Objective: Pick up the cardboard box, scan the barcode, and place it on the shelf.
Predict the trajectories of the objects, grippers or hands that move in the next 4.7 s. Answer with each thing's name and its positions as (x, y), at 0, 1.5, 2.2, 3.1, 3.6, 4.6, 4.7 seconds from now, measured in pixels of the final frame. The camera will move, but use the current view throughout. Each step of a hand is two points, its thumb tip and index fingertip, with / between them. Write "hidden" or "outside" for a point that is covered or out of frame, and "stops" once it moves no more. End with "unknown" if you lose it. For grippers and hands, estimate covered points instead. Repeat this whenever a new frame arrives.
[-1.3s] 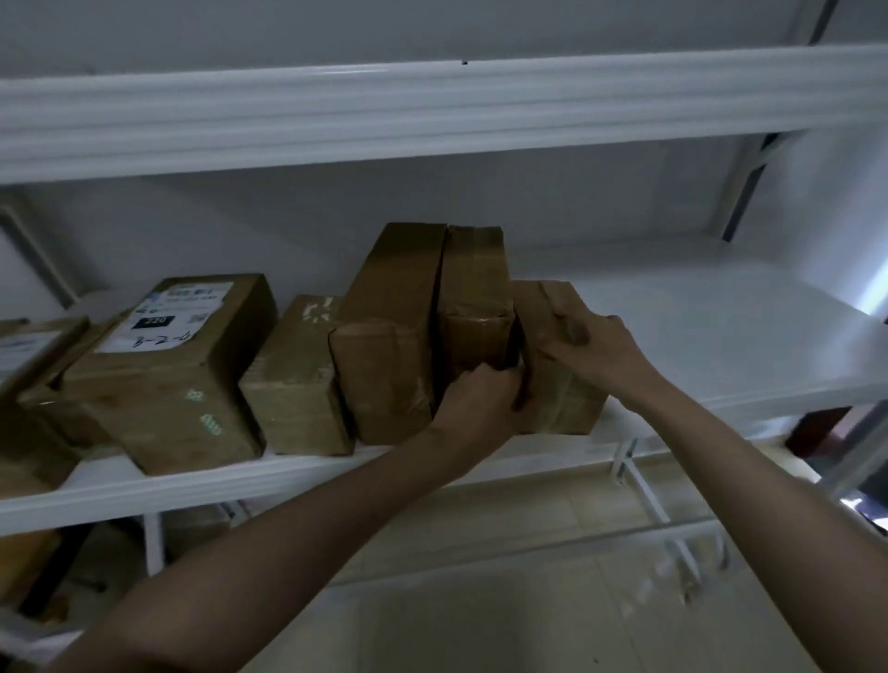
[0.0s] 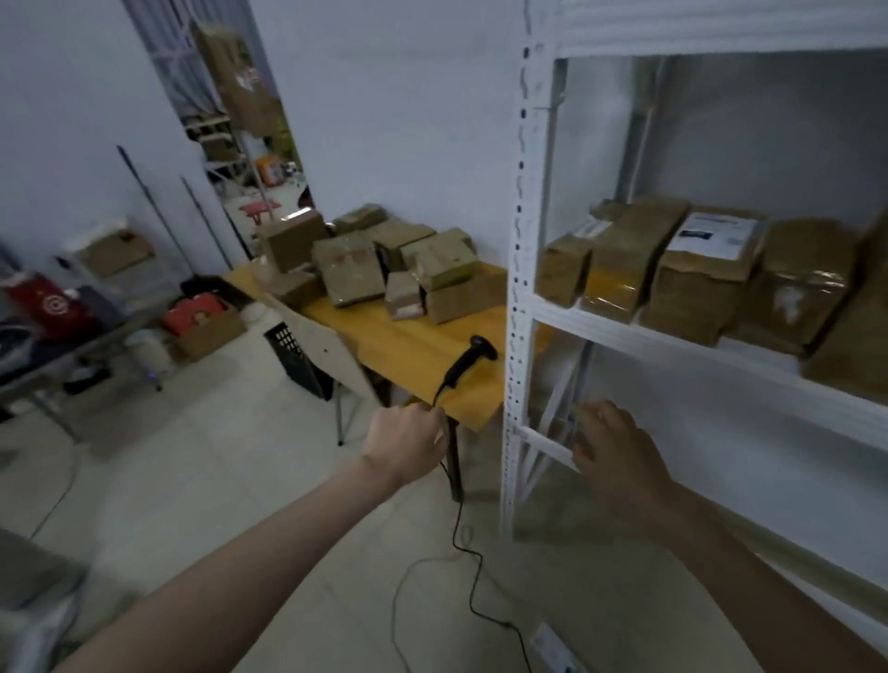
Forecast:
yellow-taped box labeled 010: (445, 262) (445, 262) (450, 258) (461, 250) (460, 250) (438, 290) (438, 291)
left hand: (448, 423)/(435, 417) (405, 252)/(401, 247) (411, 257)/(422, 252) (428, 245)/(432, 254) (431, 232)/(444, 252) (419, 278)/(425, 277) (416, 281)/(424, 278)
right hand: (573, 435)/(570, 401) (438, 272)/(443, 262) (421, 247)/(461, 252) (463, 236)/(461, 246) (441, 260)/(472, 251) (457, 332)/(465, 344) (457, 341)/(468, 348)

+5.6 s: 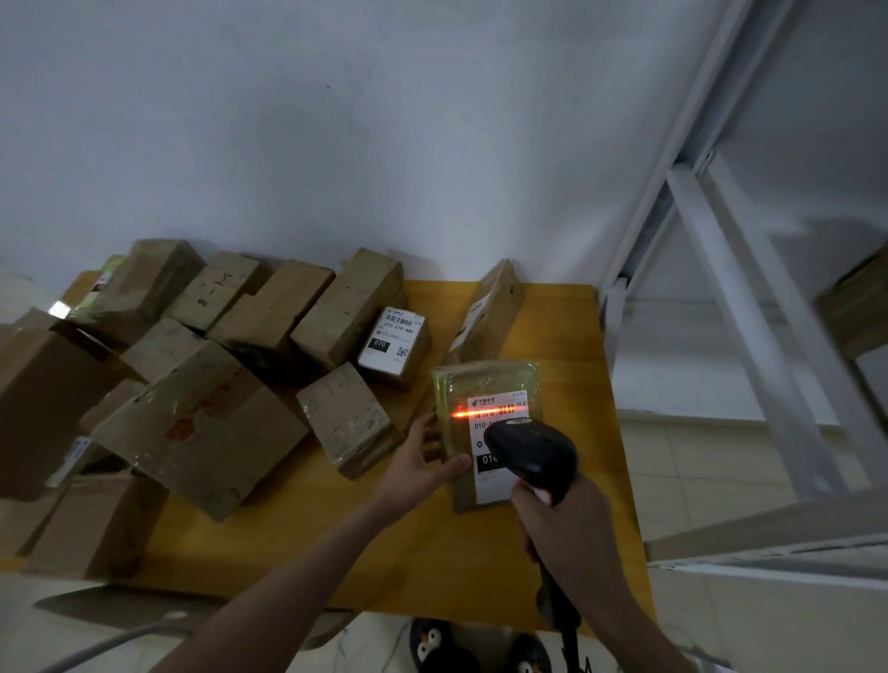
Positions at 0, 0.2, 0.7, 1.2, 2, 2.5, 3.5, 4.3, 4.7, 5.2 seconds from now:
yellow-taped box labeled 010: (488, 433) (492, 437) (495, 447) (495, 471) outside hidden hidden hidden hidden outside
black barcode scanner: (542, 488) (548, 493) (605, 501) (581, 499) (573, 517) stops
left hand: (470, 460)/(442, 412) (474, 463)/(447, 415) (477, 474)/(447, 426) (476, 498)/(438, 447) outside unknown
right hand: (511, 489)/(514, 501) (517, 494)/(522, 509) (580, 498)/(584, 507) (557, 480)/(574, 490) outside unknown

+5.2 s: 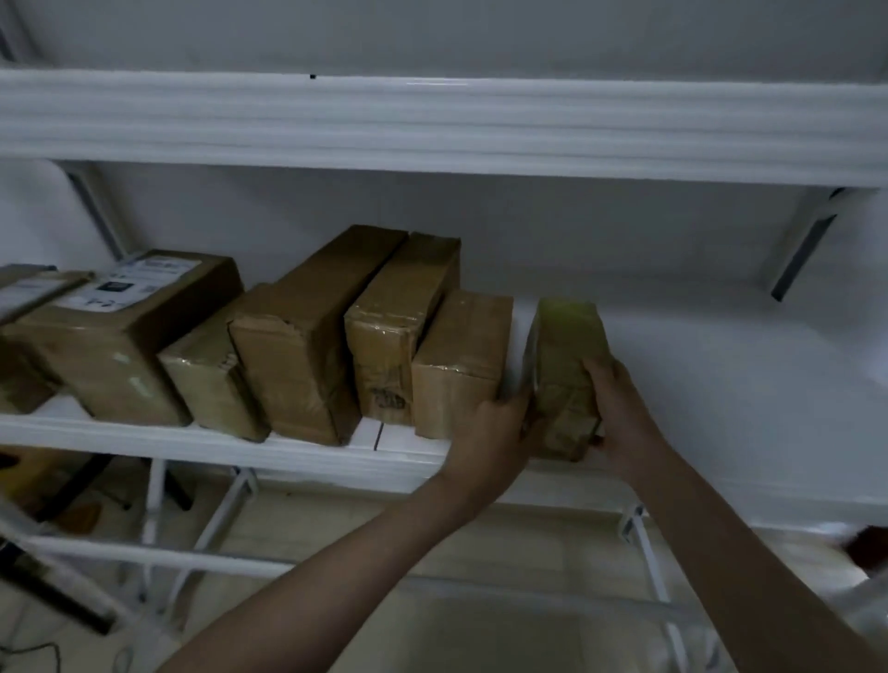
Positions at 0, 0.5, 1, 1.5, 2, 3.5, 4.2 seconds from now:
yellow-taped box labeled 010: (566, 375) (547, 382) hidden hidden hidden hidden hidden
left hand: (548, 410)/(537, 389) (379, 524)/(376, 496) outside outside outside outside outside
right hand: (587, 350)/(579, 352) (549, 487)/(570, 458) (142, 654)/(154, 599) outside outside outside outside/(16, 387)

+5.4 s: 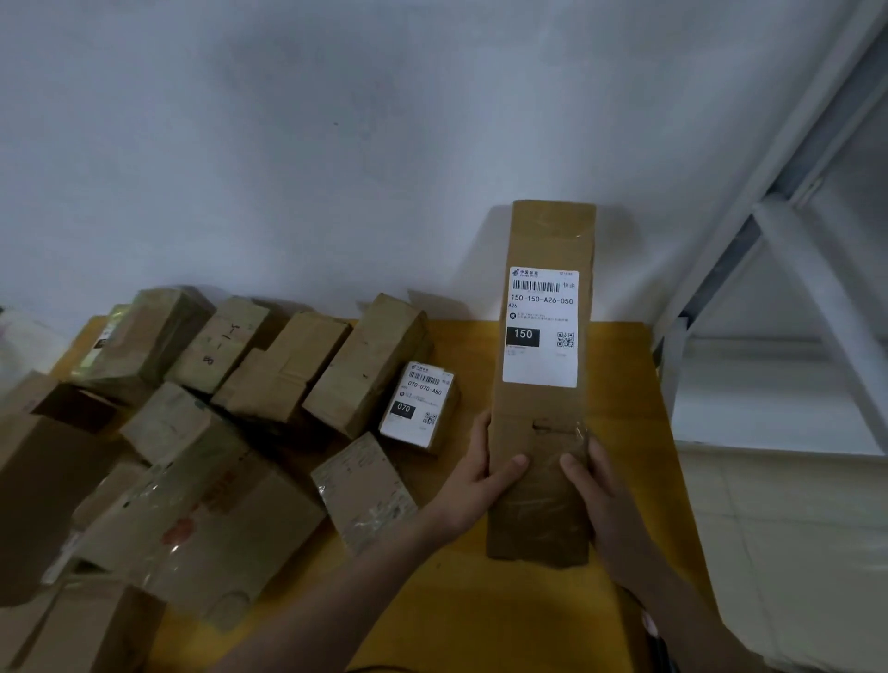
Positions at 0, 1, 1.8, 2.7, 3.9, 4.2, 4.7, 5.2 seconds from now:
long flat box labeled 150: (542, 384) (490, 560) outside outside (501, 542) (534, 634) outside hidden
black barcode scanner: (652, 636) (650, 614) outside outside (616, 615) stops
left hand: (531, 456)/(508, 404) outside/(447, 568) outside outside (523, 670)/(457, 557) outside/(476, 615) outside unknown
right hand: (550, 450)/(556, 417) (636, 656)/(652, 659) outside outside (602, 594)/(641, 583) (598, 653)/(605, 556) outside unknown

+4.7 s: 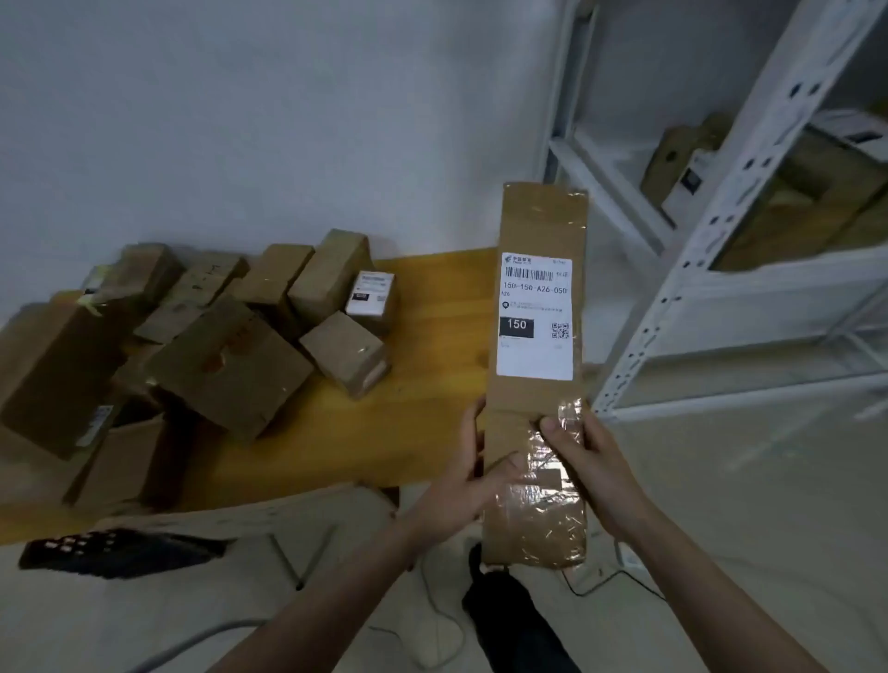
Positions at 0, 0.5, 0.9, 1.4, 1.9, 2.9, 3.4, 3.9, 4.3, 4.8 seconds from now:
long flat box labeled 150: (537, 375) outside outside outside outside outside outside outside outside outside
left hand: (517, 456)/(494, 400) (822, 550)/(805, 473) outside outside outside outside outside outside outside outside
right hand: (539, 422)/(536, 398) outside outside outside outside outside outside outside outside outside

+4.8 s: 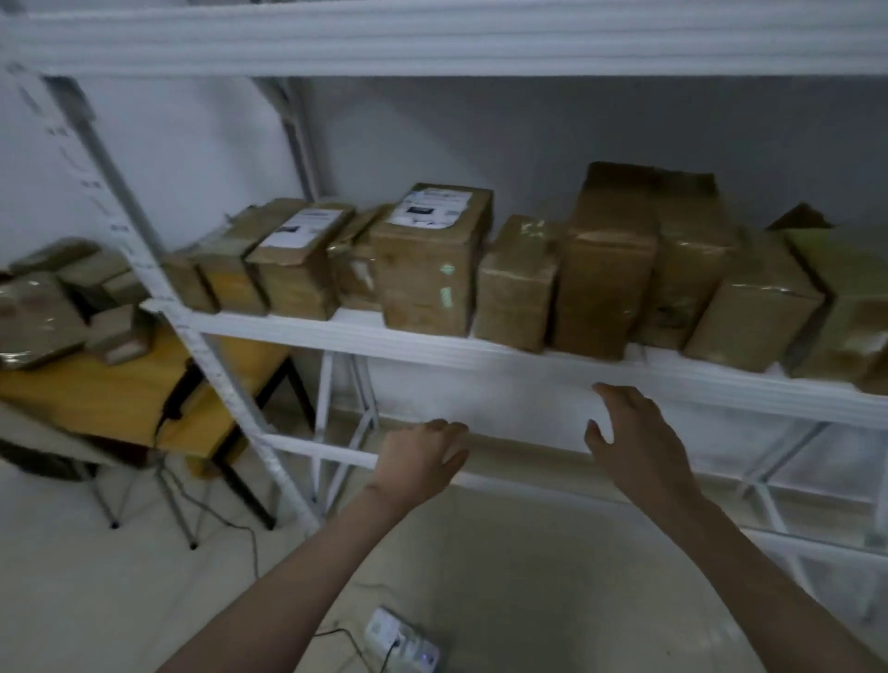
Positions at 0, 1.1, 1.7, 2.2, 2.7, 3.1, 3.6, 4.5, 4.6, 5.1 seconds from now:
small box marked 4-3-4: (118, 333) (118, 333) (118, 333) (122, 323) (126, 332) (94, 305) (136, 299) (145, 322) (142, 326) (122, 332)
left hand: (470, 443)/(471, 419) outside (63, 339)/(62, 330) (56, 331)/(67, 327) (68, 317)/(80, 313) (70, 293)/(88, 290) (76, 270)/(108, 271) (95, 319)/(109, 300) (96, 323)/(106, 304) (91, 340)/(99, 319)
right hand: (590, 418)/(598, 379) (43, 384)/(53, 364) (73, 336)/(89, 317) (82, 338)/(120, 313) (99, 333)/(143, 297) (47, 317)/(112, 273) (131, 297)/(137, 306) (162, 314)/(161, 319) (162, 320)/(161, 323) (175, 378)/(188, 384)

